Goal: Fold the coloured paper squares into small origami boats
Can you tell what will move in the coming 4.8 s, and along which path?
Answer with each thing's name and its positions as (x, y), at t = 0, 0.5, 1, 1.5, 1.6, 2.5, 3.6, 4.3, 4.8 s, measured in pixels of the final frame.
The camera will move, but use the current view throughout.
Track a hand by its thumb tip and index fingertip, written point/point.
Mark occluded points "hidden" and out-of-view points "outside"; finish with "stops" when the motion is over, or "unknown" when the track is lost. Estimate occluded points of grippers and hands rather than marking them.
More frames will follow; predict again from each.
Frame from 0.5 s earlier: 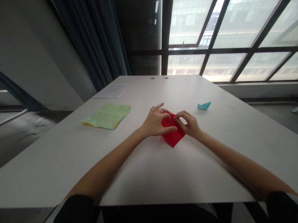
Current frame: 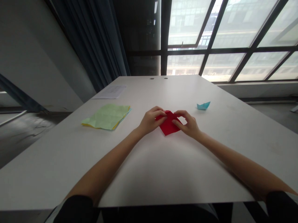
red origami paper: (169, 123) (170, 124) (169, 122) (168, 121) (168, 120) (166, 112) (171, 125) stops
left hand: (166, 117)/(167, 118) (168, 122)/(168, 114) (164, 121)/(166, 111) (162, 119)/(165, 118) (162, 118)/(165, 116) (160, 116)/(163, 116) (165, 122)/(165, 118) stops
right hand: (174, 121)/(175, 114) (173, 125)/(168, 120) (173, 125)/(171, 124) (172, 129)/(170, 125) (172, 130)/(170, 125) (176, 124)/(174, 122) (178, 114)/(180, 110) (177, 116)/(176, 112) (177, 116)/(175, 113)

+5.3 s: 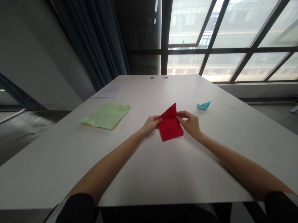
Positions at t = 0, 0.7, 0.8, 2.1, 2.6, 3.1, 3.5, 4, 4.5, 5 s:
red origami paper: (170, 125) (169, 125) (170, 125) (176, 120) (176, 124) (175, 121) (172, 122) stops
left hand: (165, 119)/(166, 118) (166, 117)/(167, 118) (165, 116)/(167, 117) (173, 126)/(173, 124) (174, 125)/(174, 124) (167, 119)/(167, 119) (162, 115)/(163, 116) (162, 115)/(162, 115) (164, 115)/(164, 116) (166, 118)/(167, 119)
right hand: (177, 116)/(176, 115) (174, 118)/(174, 118) (174, 117)/(174, 116) (181, 114)/(177, 112) (178, 117)/(174, 116) (181, 113)/(177, 110) (177, 116)/(175, 113) (176, 116)/(174, 110) (174, 118)/(171, 112) (172, 122)/(171, 113)

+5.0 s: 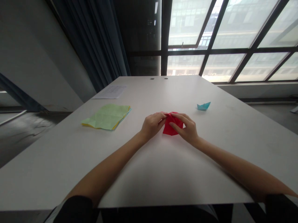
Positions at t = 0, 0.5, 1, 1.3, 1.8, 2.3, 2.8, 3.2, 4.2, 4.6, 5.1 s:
red origami paper: (172, 124) (170, 123) (172, 121) (171, 118) (170, 116) (177, 122) (175, 119) (176, 122) (171, 117) (168, 125) (166, 125)
left hand: (166, 119)/(167, 119) (167, 120)/(168, 119) (162, 114)/(162, 115) (164, 119)/(165, 120) (166, 122)/(167, 123) (171, 131)/(169, 133) (165, 118)/(166, 118) (164, 114)/(163, 115) (166, 117)/(166, 118) (167, 117)/(166, 117) (163, 114)/(163, 113)
right hand: (172, 123)/(171, 114) (171, 124)/(169, 116) (181, 112)/(179, 109) (178, 114)/(178, 111) (178, 115)/(178, 111) (181, 112)/(178, 110) (181, 113)/(176, 107) (184, 108)/(177, 107) (172, 123)/(170, 116) (173, 123)/(171, 119) (174, 119)/(172, 117)

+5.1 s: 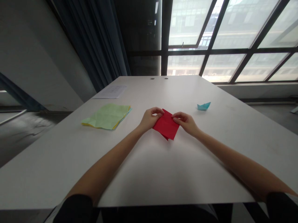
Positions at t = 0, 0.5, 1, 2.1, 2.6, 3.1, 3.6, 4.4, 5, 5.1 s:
red origami paper: (166, 125) (167, 122) (171, 115) (170, 116) (168, 125) (168, 127) (168, 127) (168, 127) (170, 122) (170, 122)
left hand: (163, 114)/(163, 113) (160, 119)/(163, 116) (169, 121)/(168, 118) (165, 119)/(163, 116) (160, 125)/(161, 119) (169, 130)/(165, 127) (172, 137)/(167, 119) (172, 139)/(167, 119) (162, 123)/(161, 119) (161, 123)/(161, 120)
right hand: (174, 119)/(172, 116) (175, 121)/(174, 116) (177, 115)/(177, 115) (175, 119)/(174, 113) (174, 125)/(173, 118) (172, 127)/(169, 127) (172, 129)/(170, 126) (174, 123)/(174, 119) (177, 123)/(176, 119) (177, 123)/(176, 118)

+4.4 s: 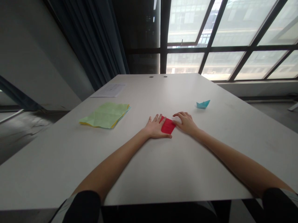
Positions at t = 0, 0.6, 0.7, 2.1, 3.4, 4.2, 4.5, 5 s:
left hand: (171, 137)/(166, 118) (162, 122)/(160, 117) (161, 121)/(160, 119) (160, 122)/(160, 118) (167, 128)/(166, 127) (168, 128)/(162, 126) (164, 124)/(160, 124) (161, 123)/(160, 118)
right hand: (174, 121)/(173, 117) (176, 121)/(175, 117) (177, 121)/(175, 117) (176, 121)/(175, 116) (175, 125)/(172, 124) (174, 123)/(178, 123) (174, 124)/(173, 124) (175, 124)/(171, 124)

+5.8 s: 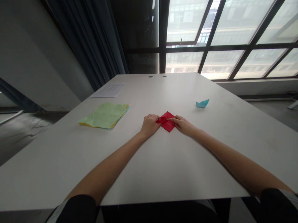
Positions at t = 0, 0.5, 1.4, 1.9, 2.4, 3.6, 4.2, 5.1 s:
red origami paper: (168, 121) (168, 121) (167, 121) (168, 122) (168, 121) (168, 122) (169, 120) (167, 112)
left hand: (161, 123)/(160, 121) (158, 124)/(162, 122) (161, 126)/(161, 128) (162, 127)/(162, 128) (161, 128)/(163, 128) (161, 123)/(159, 121) (163, 125)/(163, 122) (159, 118)/(160, 117)
right hand: (174, 124)/(167, 120) (174, 124)/(168, 122) (174, 127)/(167, 130) (173, 127)/(166, 125) (173, 130)/(168, 133) (176, 121)/(175, 120) (176, 117)/(178, 115) (180, 113)/(181, 113)

